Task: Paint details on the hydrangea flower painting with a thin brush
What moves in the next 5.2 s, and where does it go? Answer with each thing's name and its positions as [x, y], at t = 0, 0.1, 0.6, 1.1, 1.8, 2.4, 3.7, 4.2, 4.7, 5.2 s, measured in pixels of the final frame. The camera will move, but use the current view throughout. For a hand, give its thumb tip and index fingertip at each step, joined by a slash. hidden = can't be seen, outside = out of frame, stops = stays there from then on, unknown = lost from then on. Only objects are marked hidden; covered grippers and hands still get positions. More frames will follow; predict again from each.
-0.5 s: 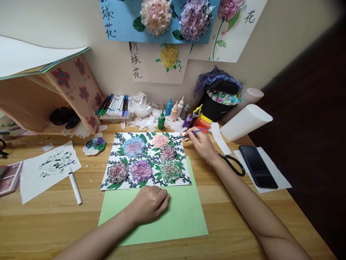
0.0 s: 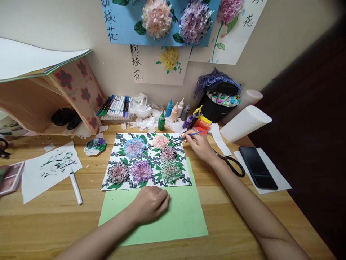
thin blue paintbrush: [191, 135] [191, 135] [190, 136] [192, 129] [204, 157] [171, 168] [111, 140] [183, 162] [175, 166] [176, 165]
left hand: [167, 197]/[162, 204] [167, 196]/[162, 204] [167, 197]/[161, 204] [167, 199]/[162, 206] [43, 176]/[42, 193] [47, 183]/[51, 199] [59, 176]/[73, 181] [157, 212]/[159, 201] [157, 200]/[156, 198] [156, 200]/[156, 200]
right hand: [187, 135]/[183, 138] [187, 135]/[183, 138] [188, 134]/[185, 138] [188, 129]/[182, 130] [201, 150]/[195, 160] [160, 169]/[163, 178] [106, 139]/[107, 143] [177, 164]/[173, 168] [171, 167]/[168, 171] [171, 167]/[169, 172]

